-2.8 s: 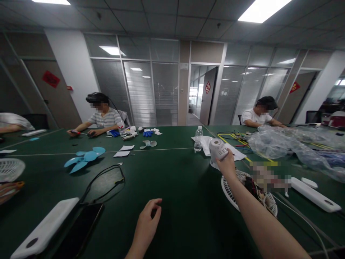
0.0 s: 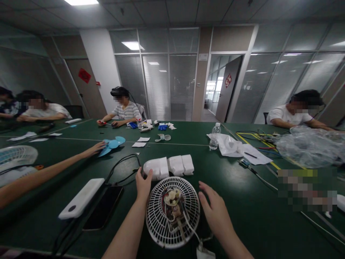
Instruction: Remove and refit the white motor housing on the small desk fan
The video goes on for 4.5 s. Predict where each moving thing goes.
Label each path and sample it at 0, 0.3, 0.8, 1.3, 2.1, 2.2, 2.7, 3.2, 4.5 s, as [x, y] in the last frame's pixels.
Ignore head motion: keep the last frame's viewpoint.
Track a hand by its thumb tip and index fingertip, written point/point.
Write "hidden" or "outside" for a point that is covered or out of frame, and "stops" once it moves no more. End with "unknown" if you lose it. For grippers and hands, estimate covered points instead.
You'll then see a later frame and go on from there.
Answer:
small white desk fan with round grille: [173, 212] [173, 212] [173, 212] [173, 212] [175, 211] [181, 206] [191, 193] stops
white vented motor housing: hidden [155, 168] [174, 148] [197, 141] stops
white vented motor housing: hidden [166, 167] [181, 152] [196, 151] [192, 151] stops
white vented motor housing: [176, 165] [178, 165] [186, 156] [193, 158] stops
right hand: [199, 193]/[198, 182] [191, 164]/[192, 160] [191, 158]/[191, 158] [195, 159]/[196, 157] [196, 198]/[197, 184] [197, 196]/[198, 183] [202, 166]/[205, 158] [190, 145]/[199, 140] [192, 146]/[202, 139]

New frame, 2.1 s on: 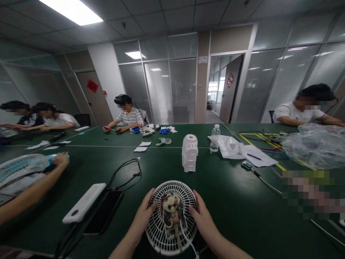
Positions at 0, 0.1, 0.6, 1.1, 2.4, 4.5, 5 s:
small white desk fan with round grille: [171, 217] [178, 212] [188, 198] [187, 198] [188, 198] hidden [179, 207]
white vented motor housing: [190, 144] [190, 144] [190, 144] [189, 145] [191, 143] [190, 193] [184, 192]
left hand: [156, 198]/[154, 188] [162, 195]/[160, 185] [168, 187]/[168, 179] [168, 188]/[168, 181] [168, 190]/[169, 182] unknown
right hand: [191, 204]/[193, 189] [193, 201]/[195, 187] [197, 170]/[201, 161] [185, 149]/[195, 143] [187, 150]/[197, 142] [190, 217]/[203, 191] [185, 217]/[193, 184]

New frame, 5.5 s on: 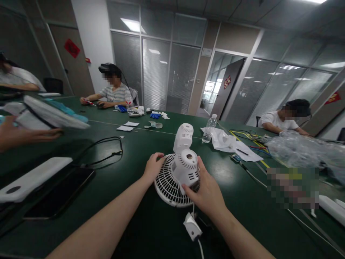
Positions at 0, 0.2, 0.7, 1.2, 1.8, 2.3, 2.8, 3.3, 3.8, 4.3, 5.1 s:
right hand: [186, 184]/[199, 156] [185, 184]/[199, 157] [186, 182]/[199, 158] [187, 181]/[200, 156] [188, 183]/[197, 159] [187, 183]/[198, 159] [186, 185]/[196, 160] [186, 187]/[195, 159] [186, 189]/[196, 159] [195, 191]/[197, 160] [190, 187]/[197, 160]

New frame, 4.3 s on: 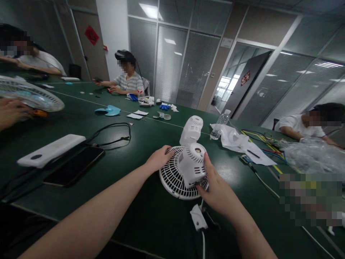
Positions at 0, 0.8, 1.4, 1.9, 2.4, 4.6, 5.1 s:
small white desk fan with round grille: [178, 175] [178, 175] [179, 175] [199, 188] [265, 208] [217, 191] [182, 171]
white vented motor housing: [192, 163] [194, 163] [195, 163] [218, 176] [296, 205] [243, 158] [243, 158]
left hand: [174, 150]/[172, 148] [174, 151]/[172, 148] [172, 148]/[172, 149] [166, 149]/[166, 148] [167, 152]/[168, 150] [171, 154]/[172, 152] [170, 147]/[169, 145]
right hand: [200, 184]/[206, 153] [195, 179]/[206, 153] [192, 182]/[207, 154] [216, 196]/[235, 166] [289, 216]/[323, 199] [230, 205]/[235, 185] [206, 147]/[203, 144]

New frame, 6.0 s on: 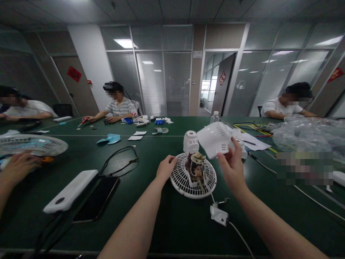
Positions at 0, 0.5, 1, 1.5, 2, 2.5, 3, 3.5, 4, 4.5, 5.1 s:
small white desk fan with round grille: [194, 175] [193, 182] [191, 183] [190, 183] [191, 183] [191, 183] [191, 182] [193, 182] [247, 182] [267, 184] [267, 184]
white vented motor housing: [215, 140] [201, 164] [200, 166] [200, 166] [202, 166] [203, 166] [205, 165] [204, 166] [263, 171] [280, 146] [239, 142]
left hand: [176, 157]/[176, 159] [178, 160]/[178, 162] [179, 160]/[179, 162] [179, 160]/[179, 161] [179, 160]/[179, 162] [179, 160]/[178, 162] [178, 160]/[175, 166] stops
right hand: [218, 153]/[230, 137] [209, 178]/[213, 159] [203, 185]/[208, 159] [204, 184]/[207, 160] [204, 183]/[210, 160] [206, 182]/[212, 161] [208, 180]/[215, 157] [207, 181]/[216, 156] [263, 185]/[283, 164] [281, 161]/[303, 142] [240, 142]/[245, 139]

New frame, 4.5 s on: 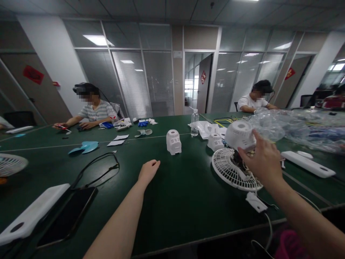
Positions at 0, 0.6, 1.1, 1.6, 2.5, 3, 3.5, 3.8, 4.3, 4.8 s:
small white desk fan with round grille: [236, 169] [236, 169] [236, 169] [205, 172] [174, 172] [174, 171] [175, 171] [176, 178] stops
white vented motor housing: [240, 135] [214, 136] stops
white vented motor housing: [173, 140] [173, 140] [173, 140] [173, 140] [171, 138] [173, 137] [182, 143] [179, 158] [180, 159] [181, 161]
left hand: [160, 161]/[158, 168] [158, 160]/[157, 167] [159, 161]/[159, 167] [160, 161]/[159, 166] [158, 157]/[157, 158] [158, 156]/[157, 159] [158, 157]/[157, 159] [160, 158]/[159, 159] stops
right hand: [241, 147]/[255, 130] [214, 135]/[219, 132] [251, 155]/[255, 142] [213, 178]/[215, 162] [170, 143]/[178, 136] [174, 142]/[180, 135] [187, 152]/[192, 143] [184, 166]/[188, 149] [180, 172]/[191, 144] [182, 175]/[189, 144]

